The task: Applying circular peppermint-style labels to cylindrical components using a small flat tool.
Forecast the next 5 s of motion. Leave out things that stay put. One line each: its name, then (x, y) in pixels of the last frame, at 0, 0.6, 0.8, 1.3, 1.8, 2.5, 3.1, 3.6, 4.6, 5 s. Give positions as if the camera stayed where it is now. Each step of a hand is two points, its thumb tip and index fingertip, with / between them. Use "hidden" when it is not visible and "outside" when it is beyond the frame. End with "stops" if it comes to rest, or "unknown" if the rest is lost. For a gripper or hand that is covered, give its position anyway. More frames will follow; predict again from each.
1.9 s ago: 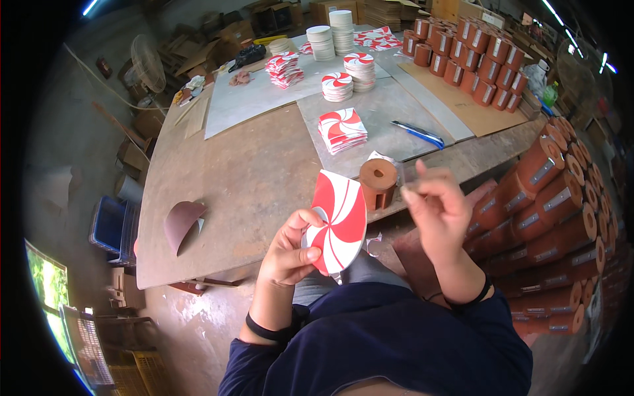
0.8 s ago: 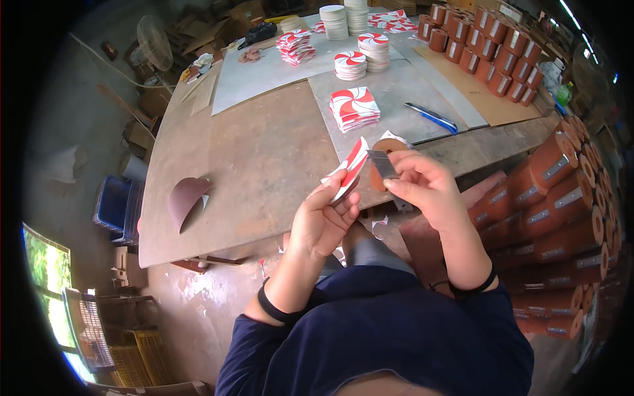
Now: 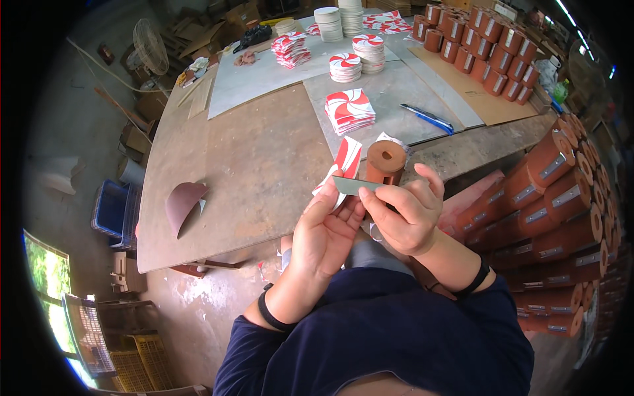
red-and-white peppermint swirl disc: (343, 168) (344, 166) (344, 167) (343, 170) (341, 172) (340, 175) (344, 179) (351, 184) (347, 186) (356, 203)
flat metal blade: (357, 187) (361, 187) (364, 183) (366, 177) (369, 174) (373, 174) (378, 172) (385, 168) (382, 179) (383, 179)
left hand: (325, 186)/(341, 171) (326, 189)/(338, 172) (329, 190)/(341, 172) (330, 195)/(340, 172) (329, 198)/(339, 175) (330, 205)/(340, 180) (330, 213)/(342, 191) (332, 216)/(340, 203) (330, 217)/(329, 207) (335, 232)/(333, 220)
right hand: (371, 198)/(366, 194) (374, 197)/(372, 198) (376, 194)/(373, 194) (381, 189)/(375, 182) (386, 185)/(378, 179) (391, 188)/(385, 178) (395, 187)/(388, 178) (403, 183)/(394, 173) (404, 189)/(394, 182) (408, 189)/(399, 185)

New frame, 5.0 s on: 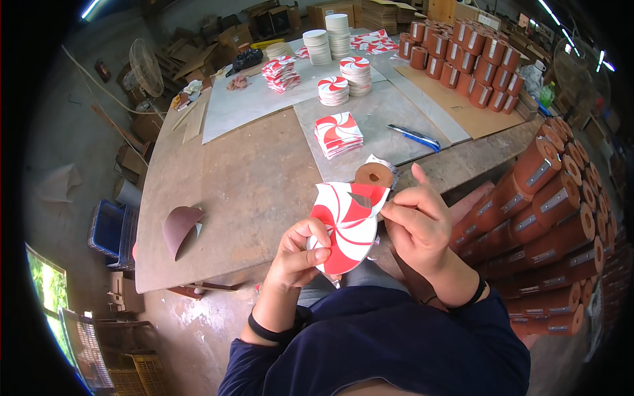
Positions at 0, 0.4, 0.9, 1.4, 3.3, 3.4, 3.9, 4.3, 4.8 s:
red-and-white peppermint swirl disc: (344, 226) (354, 249) (328, 207) (336, 193) (338, 197) (337, 195) (332, 196) stops
flat metal blade: (368, 202) (370, 202) (408, 209) (367, 214) (389, 181) (389, 180) (393, 182) (377, 180) (354, 205)
left hand: (325, 253)/(322, 242) (329, 276)/(330, 246) (316, 235)/(304, 163) (319, 206)/(301, 163) (336, 221)/(330, 200) (335, 221)/(329, 199) (332, 223)/(325, 202) (313, 207)/(320, 191) (314, 211)/(321, 194)
right hand: (392, 210)/(382, 207) (388, 209)/(386, 207) (409, 215)/(405, 201) (370, 219)/(365, 210) (395, 191)/(394, 182) (396, 190)/(395, 181) (400, 187)/(399, 181) (393, 191)/(388, 180) (369, 213)/(363, 207)

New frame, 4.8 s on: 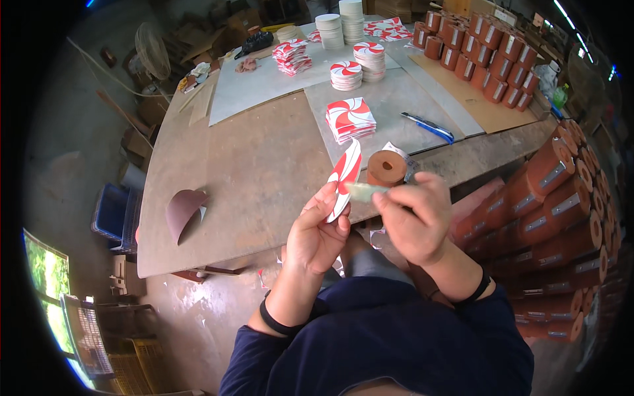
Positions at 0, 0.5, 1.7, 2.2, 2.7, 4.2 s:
flat metal blade: (368, 193) (358, 206) (364, 189) (368, 190) (369, 194) (375, 185)
right hand: (383, 203)/(378, 196) (373, 216)/(369, 208) (378, 202)/(372, 196) (386, 202)/(377, 197) (385, 206)/(378, 199) (390, 200)/(383, 191)

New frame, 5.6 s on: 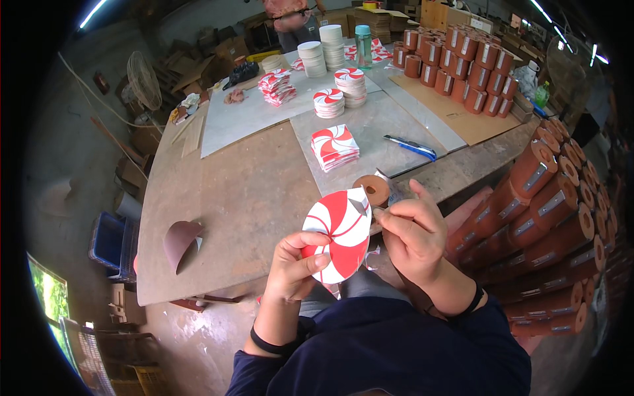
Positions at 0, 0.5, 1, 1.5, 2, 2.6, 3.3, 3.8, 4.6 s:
red-and-white peppermint swirl disc: (337, 235) (339, 231) (336, 227) (337, 231) (339, 238) (341, 247) (344, 243) (350, 240) (352, 255)
flat metal blade: (367, 210) (381, 209) (369, 220) (372, 226) (374, 225) (378, 228) (383, 224) (381, 223) (382, 232)
left hand: (323, 259)/(322, 239) (326, 254)/(319, 213) (318, 245)/(325, 213) (319, 253)/(325, 215) (322, 256)/(327, 218) (326, 271)/(324, 228) (331, 262)/(320, 199) (339, 241)/(345, 220) (339, 251)/(347, 228)
right hand: (387, 219)/(379, 216) (391, 222)/(386, 211) (389, 226)/(380, 224) (389, 232)/(382, 230) (389, 233)/(384, 227) (394, 234)/(386, 231) (400, 229)/(393, 227) (399, 230)/(388, 226) (396, 237)/(390, 238)

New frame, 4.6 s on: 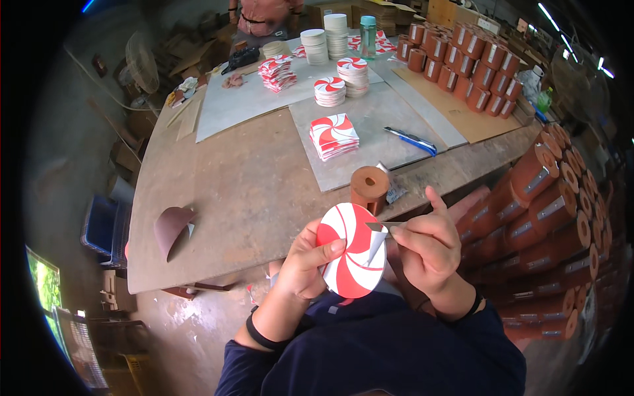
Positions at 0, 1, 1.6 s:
red-and-white peppermint swirl disc: (352, 249) (329, 247) (333, 259)
flat metal blade: (384, 227) (371, 245) (368, 241)
left hand: (338, 244)/(347, 220) (321, 239)/(327, 213) (324, 253)/(333, 224)
right hand: (398, 233)/(393, 233) (377, 250)/(372, 250) (373, 251)/(368, 245)

